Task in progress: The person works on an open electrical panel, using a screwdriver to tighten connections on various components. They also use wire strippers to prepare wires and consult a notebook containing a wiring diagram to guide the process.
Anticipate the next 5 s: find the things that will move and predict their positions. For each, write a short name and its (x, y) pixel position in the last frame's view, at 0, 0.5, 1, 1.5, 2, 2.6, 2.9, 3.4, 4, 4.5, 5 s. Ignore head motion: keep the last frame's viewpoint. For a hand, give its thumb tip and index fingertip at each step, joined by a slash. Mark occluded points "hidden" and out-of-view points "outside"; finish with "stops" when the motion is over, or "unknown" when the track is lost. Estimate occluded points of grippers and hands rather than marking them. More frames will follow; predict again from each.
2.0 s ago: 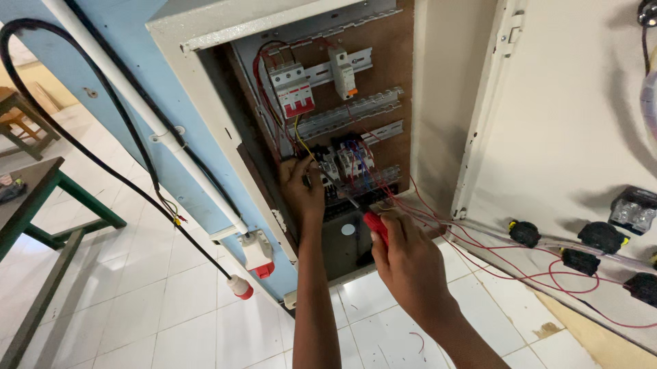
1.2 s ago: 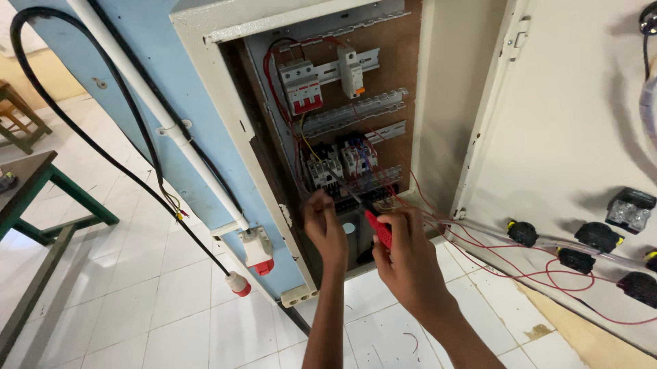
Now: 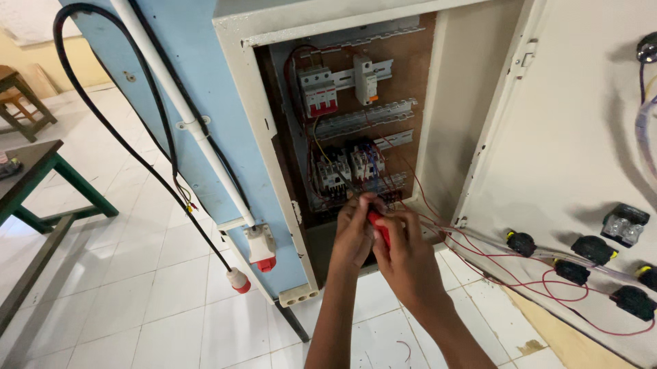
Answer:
red-handled screwdriver: (374, 216) (369, 215) (374, 213) (375, 220) (370, 226) (369, 221) (373, 217) (367, 220) (384, 240) (409, 223) (376, 178)
thin dark red wire: hidden hidden hidden hidden hidden hidden hidden hidden (314, 168) (314, 147) (313, 146)
left hand: (364, 199)/(375, 198) (364, 213)/(368, 189) (367, 207)/(368, 197) (367, 213)/(366, 196) (360, 214)/(364, 197) (354, 218)/(355, 197) (348, 223)/(346, 203) (349, 228)/(352, 214) (324, 182)/(324, 171) (325, 153)/(326, 156) (327, 153)/(327, 150)
right hand: (376, 234)/(379, 220) (369, 234)/(379, 225) (380, 246)/(375, 223) (376, 243)/(375, 222) (368, 245)/(371, 223) (366, 237)/(374, 218) (382, 215)/(378, 221) (369, 225)/(371, 215) (391, 251)/(377, 243) (392, 231)/(403, 232) (361, 160)/(354, 158)

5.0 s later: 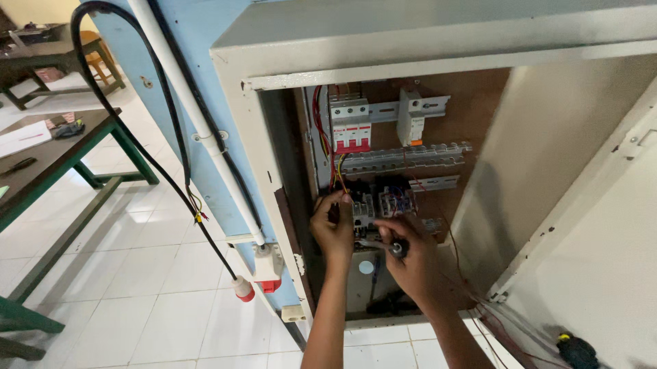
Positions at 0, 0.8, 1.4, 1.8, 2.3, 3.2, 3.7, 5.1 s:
red-handled screwdriver: (396, 248) (376, 204) (416, 328) (408, 301) (395, 297) (370, 298) (377, 294) (359, 309)
thin dark red wire: (333, 186) (337, 190) (349, 192) (350, 192) (352, 192) (351, 194) (348, 192) (342, 206)
left hand: (347, 195)/(347, 192) (343, 203)/(339, 198) (362, 203)/(367, 203) (359, 201)/(363, 204) (358, 202)/(363, 205) (358, 204)/(363, 205) (355, 201)/(359, 203) (361, 225)/(354, 214)
right hand: (383, 222)/(375, 217) (369, 204)/(364, 196) (405, 335)/(415, 331) (410, 311)/(401, 287) (397, 301)/(384, 286) (375, 296)/(348, 291) (374, 299)/(364, 288) (355, 315)/(351, 298)

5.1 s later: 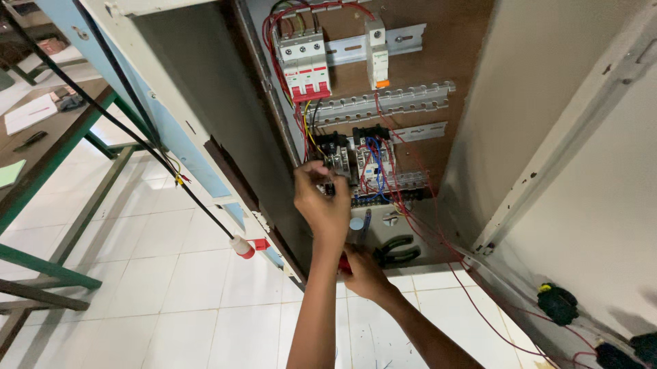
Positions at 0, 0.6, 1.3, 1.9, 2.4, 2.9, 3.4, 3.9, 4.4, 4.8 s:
black and green wire strippers: (390, 253) (383, 254) (399, 244) (333, 190) (308, 181) (302, 186) (311, 176) (320, 184) (318, 193) (321, 193)
thin dark red wire: (309, 159) (307, 169) (306, 162) (302, 165) (298, 167) (301, 167) (286, 164) (296, 165) (298, 167) (301, 169)
left hand: (331, 178)/(322, 166) (340, 173)/(341, 176) (325, 176)/(331, 166) (311, 180)/(300, 174) (309, 178)/(292, 180) (312, 177)/(297, 179) (313, 172)/(306, 174) (310, 174)/(314, 177) (313, 176)/(319, 176) (322, 175)/(328, 173)
right hand: (339, 268)/(335, 253) (392, 264)/(388, 240) (403, 254)/(398, 245) (367, 189)/(376, 183) (339, 177)/(346, 161) (339, 174)/(329, 140) (342, 174)/(340, 149) (348, 173)/(344, 151) stops

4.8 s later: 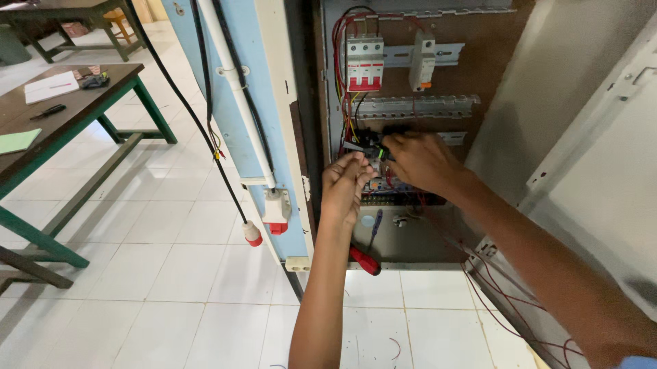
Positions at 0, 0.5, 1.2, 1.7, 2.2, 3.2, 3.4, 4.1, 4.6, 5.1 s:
black and green wire strippers: (381, 153) (384, 150) (404, 163) (421, 162) (405, 123) (389, 135) (394, 141) (390, 118) (393, 131) (396, 137)
thin dark red wire: (343, 149) (342, 157) (347, 129) (347, 123) (346, 114) hidden hidden hidden hidden (347, 118)
left hand: (360, 157)/(364, 156) (374, 209)/(380, 216) (368, 143)/(379, 124) (370, 139)/(382, 130) (371, 122)/(378, 118) (362, 119)/(369, 118) (364, 124)/(370, 120) (370, 124)/(376, 130) stops
right hand: (383, 160)/(383, 142) (382, 157)/(382, 139) (390, 167)/(393, 182) (406, 165)/(405, 182) (399, 112)/(407, 103) (387, 121)/(391, 117) (392, 141)/(393, 119) (385, 97)/(395, 101) (397, 129)/(403, 104) (394, 121)/(402, 111)

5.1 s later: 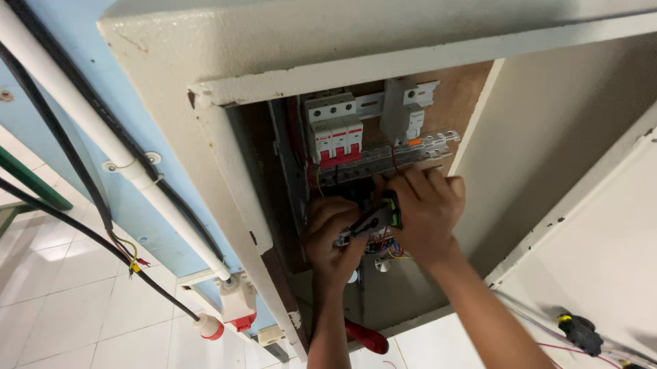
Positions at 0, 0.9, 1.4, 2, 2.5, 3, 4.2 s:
black and green wire strippers: (389, 211) (386, 209) (384, 224) (411, 214) (397, 215) (392, 213) (424, 219)
thin dark red wire: (315, 192) (317, 190) (316, 181) hidden hidden hidden (324, 182)
left hand: (362, 215)/(367, 221) (364, 222)/(363, 220) (364, 212)/(360, 228) (366, 201)/(378, 209) (371, 202)/(373, 215) (372, 203)/(371, 216) (373, 218)/(367, 226)
right hand: (381, 189)/(390, 178) (382, 183)/(392, 175) (374, 232)/(387, 221) (385, 203)/(388, 210) (377, 216)/(376, 221) (370, 211)/(383, 226) (396, 209)/(398, 211)

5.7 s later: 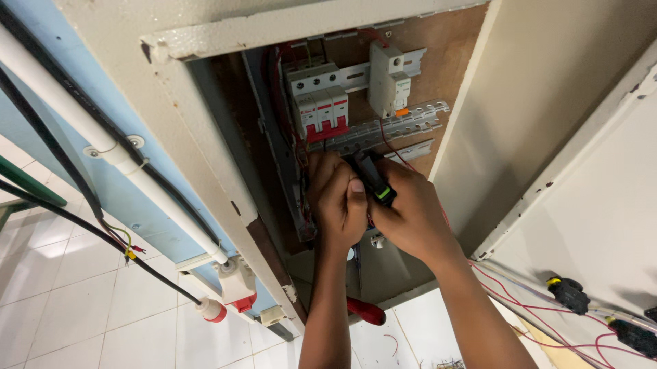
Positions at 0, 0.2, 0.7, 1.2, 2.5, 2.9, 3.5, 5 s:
red-handled screwdriver: (354, 305) (354, 305) (354, 305) (354, 305) (354, 305) (354, 305) (354, 305) (446, 264)
black and green wire strippers: (380, 189) (379, 190) (378, 191) (396, 179) (383, 267) (387, 266) (385, 271) (423, 261)
thin dark red wire: (304, 158) (303, 160) (303, 159) (305, 154) (317, 190) (319, 197) (328, 180) (310, 166)
left hand: (353, 178)/(354, 200) (353, 178)/(354, 202) (351, 176)/(353, 206) (352, 163)/(347, 196) (330, 210)/(316, 196) (344, 210)/(335, 204) (347, 189)/(349, 192) (335, 192)/(340, 187)
right hand: (371, 189)/(368, 189) (365, 191)/(366, 189) (361, 193)/(366, 196) (375, 165)/(374, 176) (383, 280)/(385, 251) (375, 278)/(385, 255) (378, 278)/(385, 260) (453, 282)/(447, 258)

